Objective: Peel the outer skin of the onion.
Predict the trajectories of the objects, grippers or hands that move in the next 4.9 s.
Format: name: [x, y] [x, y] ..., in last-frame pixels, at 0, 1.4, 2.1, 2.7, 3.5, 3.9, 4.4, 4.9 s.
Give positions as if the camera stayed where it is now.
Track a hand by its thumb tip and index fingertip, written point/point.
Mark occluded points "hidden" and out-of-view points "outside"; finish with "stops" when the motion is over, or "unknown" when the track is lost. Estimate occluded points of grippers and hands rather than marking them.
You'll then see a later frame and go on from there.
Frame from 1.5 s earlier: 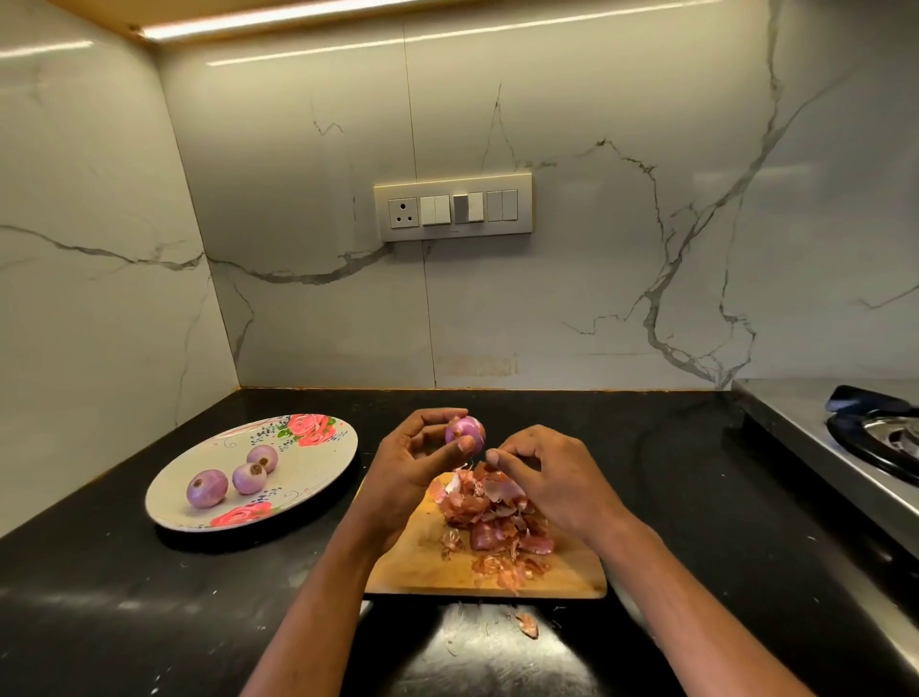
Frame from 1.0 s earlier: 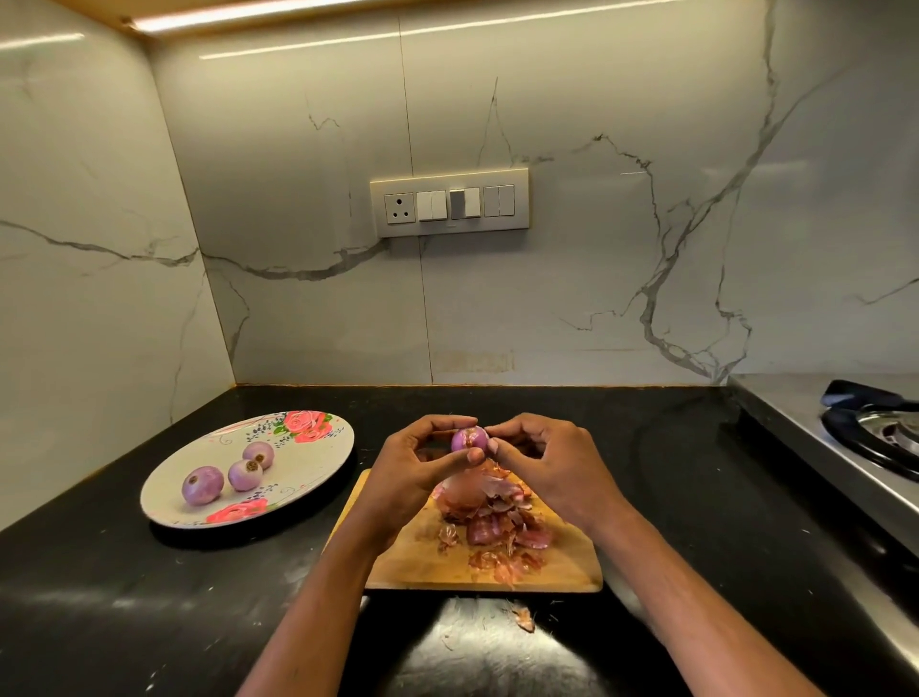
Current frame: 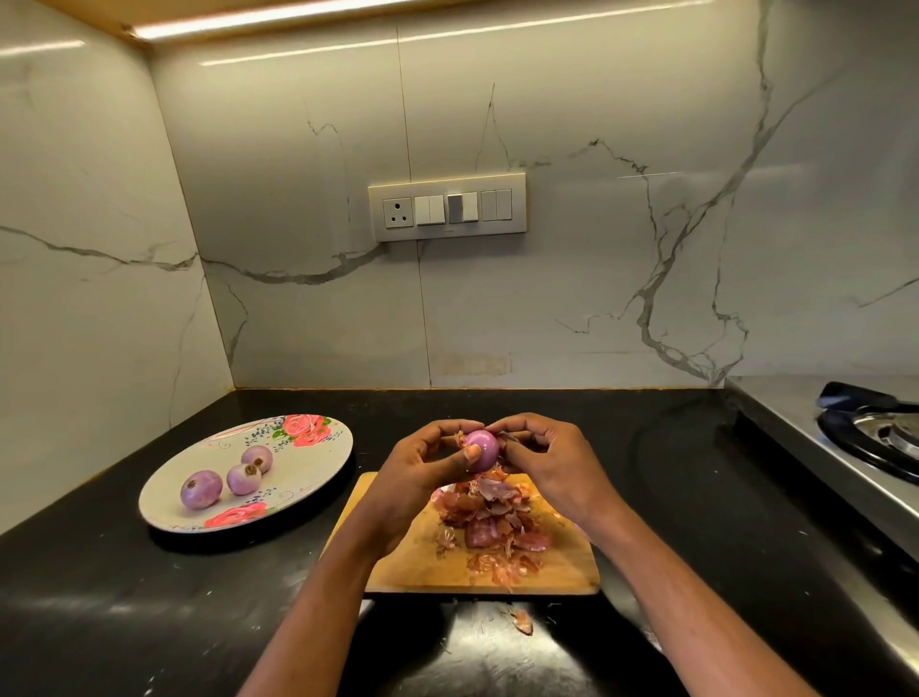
small red onion: [480, 450] [469, 442] [475, 435] [469, 438] [470, 438] [473, 440] [471, 437] [465, 436]
right hand: [497, 441]/[486, 430] [491, 442]/[488, 431] [525, 429]/[513, 421] [484, 442]/[483, 425] [486, 439]/[484, 431] [491, 438]/[490, 433] [490, 435]/[490, 427] [522, 416]/[520, 417]

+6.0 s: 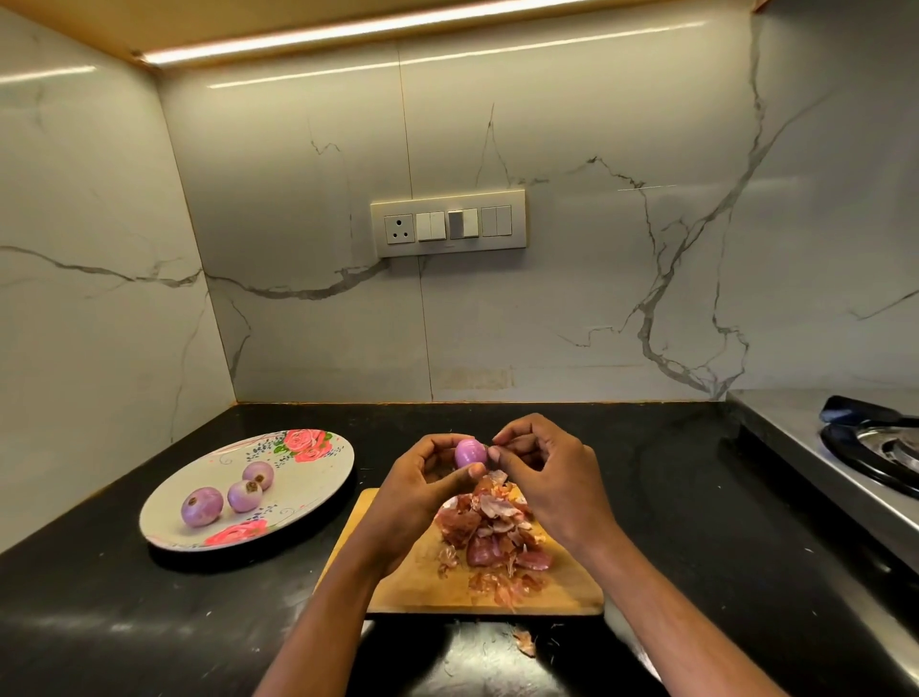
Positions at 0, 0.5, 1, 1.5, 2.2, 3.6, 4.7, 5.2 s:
left hand: [484, 472]/[474, 442] [458, 451]/[474, 438] [478, 464]/[474, 439] [451, 450]/[469, 437] [463, 451]/[472, 435] [457, 432]/[463, 449] [487, 474]/[465, 424] [495, 465]/[471, 420]
right hand: [491, 452]/[495, 439] [484, 455]/[489, 429] [483, 459]/[488, 443] [505, 455]/[493, 434] [489, 449]/[491, 449] [482, 458]/[479, 450] [495, 447]/[493, 450] [501, 450]/[498, 455]

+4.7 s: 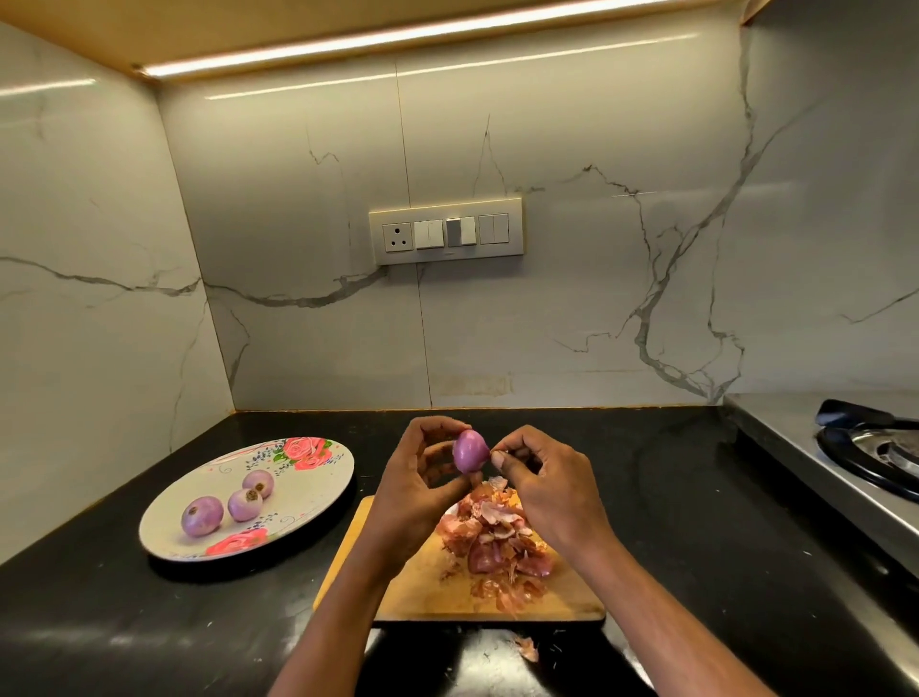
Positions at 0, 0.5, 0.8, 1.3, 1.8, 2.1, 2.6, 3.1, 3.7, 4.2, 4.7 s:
left hand: [487, 481]/[465, 431] [495, 472]/[470, 426] [484, 490]/[476, 444] [483, 485]/[470, 441] [484, 487]/[475, 439] [489, 480]/[476, 438] [468, 463]/[454, 424] [476, 467]/[463, 432] [479, 467]/[473, 429] [476, 464]/[470, 433] [478, 474]/[471, 437]

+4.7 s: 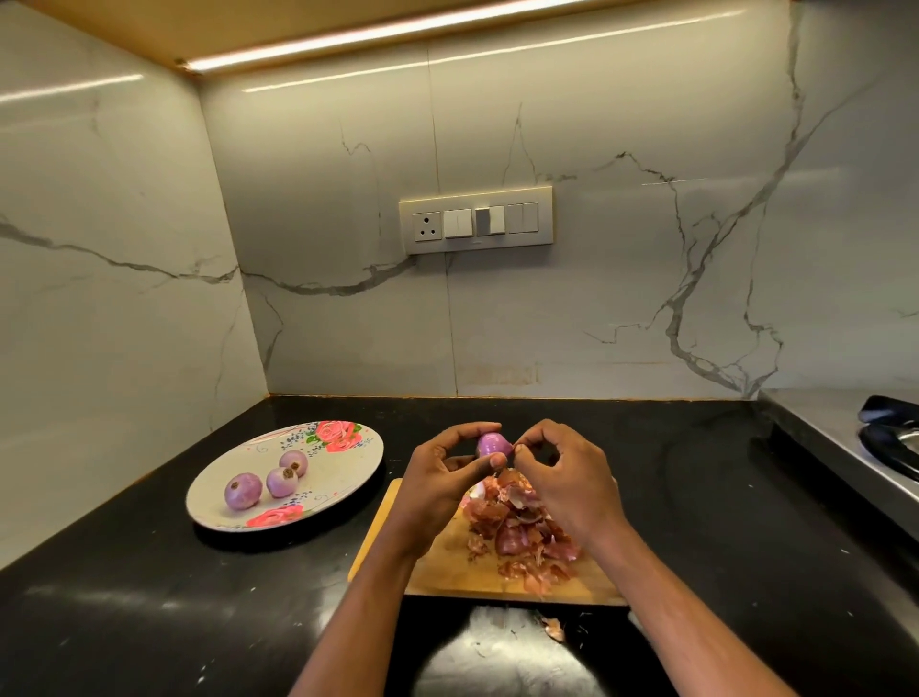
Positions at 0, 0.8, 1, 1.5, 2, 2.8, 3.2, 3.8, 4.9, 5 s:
small red onion: [492, 448] [485, 443] [498, 448] [503, 456] [505, 447] [503, 446] [493, 444] [488, 449] [492, 447] [470, 446]
left hand: [506, 460]/[500, 424] [498, 464]/[478, 424] [507, 465]/[491, 430] [492, 455]/[494, 450] [483, 438]/[491, 432] [509, 455]/[501, 424] [499, 449]/[491, 421] [494, 448]/[488, 427] [409, 426]/[417, 420] [407, 426]/[415, 420]
right hand: [517, 443]/[519, 452] [515, 461]/[513, 422] [497, 473]/[501, 428] [495, 482]/[509, 436] [495, 475]/[505, 426] [530, 433]/[525, 433] [517, 458]/[521, 424] [529, 460]/[518, 436] [474, 467]/[494, 428] [451, 467]/[468, 425]

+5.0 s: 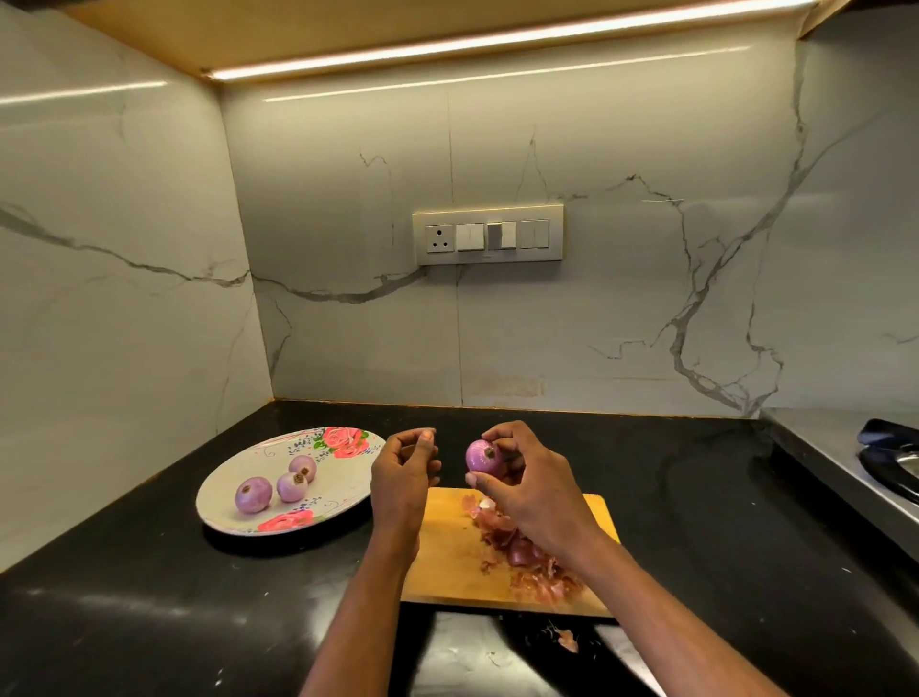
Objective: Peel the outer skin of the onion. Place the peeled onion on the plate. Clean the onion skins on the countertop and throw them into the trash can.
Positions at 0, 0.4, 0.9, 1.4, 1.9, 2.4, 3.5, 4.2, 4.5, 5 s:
small red onion: [484, 457] [370, 441] [318, 472] stops
left hand: [420, 435]/[427, 429] [347, 430]/[350, 423] [275, 475]/[277, 464] [292, 473]/[290, 462] [320, 451]/[318, 438] [393, 443]/[394, 432] [505, 491]/[504, 475] [467, 485]/[470, 475] [471, 496]/[469, 483] [460, 490]/[446, 490]
right hand: [465, 477]/[482, 436] [359, 463]/[365, 421] [318, 490]/[319, 459] [303, 483]/[313, 443] [348, 466]/[358, 425] [416, 455]/[421, 421] [556, 498]/[538, 484] [576, 491]/[563, 477] [585, 507]/[583, 489] [592, 517]/[598, 502]

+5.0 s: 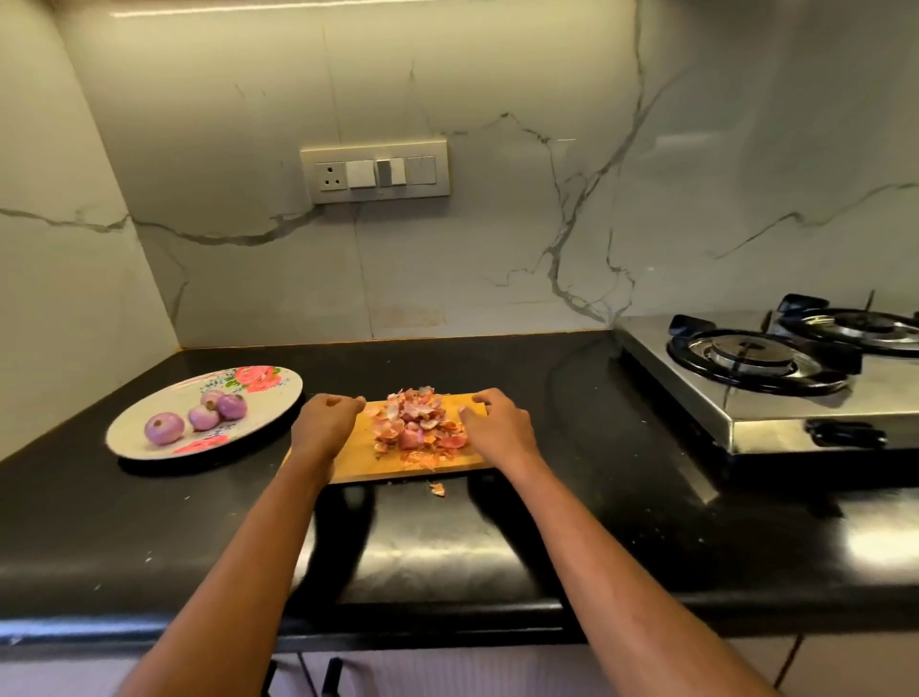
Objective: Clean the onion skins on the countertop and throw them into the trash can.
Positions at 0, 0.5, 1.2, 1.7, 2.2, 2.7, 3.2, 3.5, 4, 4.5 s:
wooden cutting board: [396, 437] [394, 386] [403, 374] [402, 370] [399, 368] [437, 311] [621, 392] [657, 437] [613, 438] [614, 438]
pile of onion skins: [416, 425] [418, 382] [435, 446] stops
left hand: [359, 399]/[348, 402] [335, 352]/[330, 360] [352, 364]/[336, 354] [352, 363]/[339, 347] [350, 372]/[332, 351] [387, 288]/[364, 267] [614, 336]/[571, 296] [641, 387]/[607, 347] [603, 418]/[593, 395] [603, 412]/[607, 401]
right hand: [465, 406]/[474, 397] [473, 354]/[487, 340] [486, 349]/[501, 325] [490, 345]/[506, 322] [481, 355]/[501, 326] [512, 304]/[535, 307] [643, 376]/[657, 365] [681, 404]/[684, 380] [644, 426]/[642, 406] [613, 425]/[608, 405]

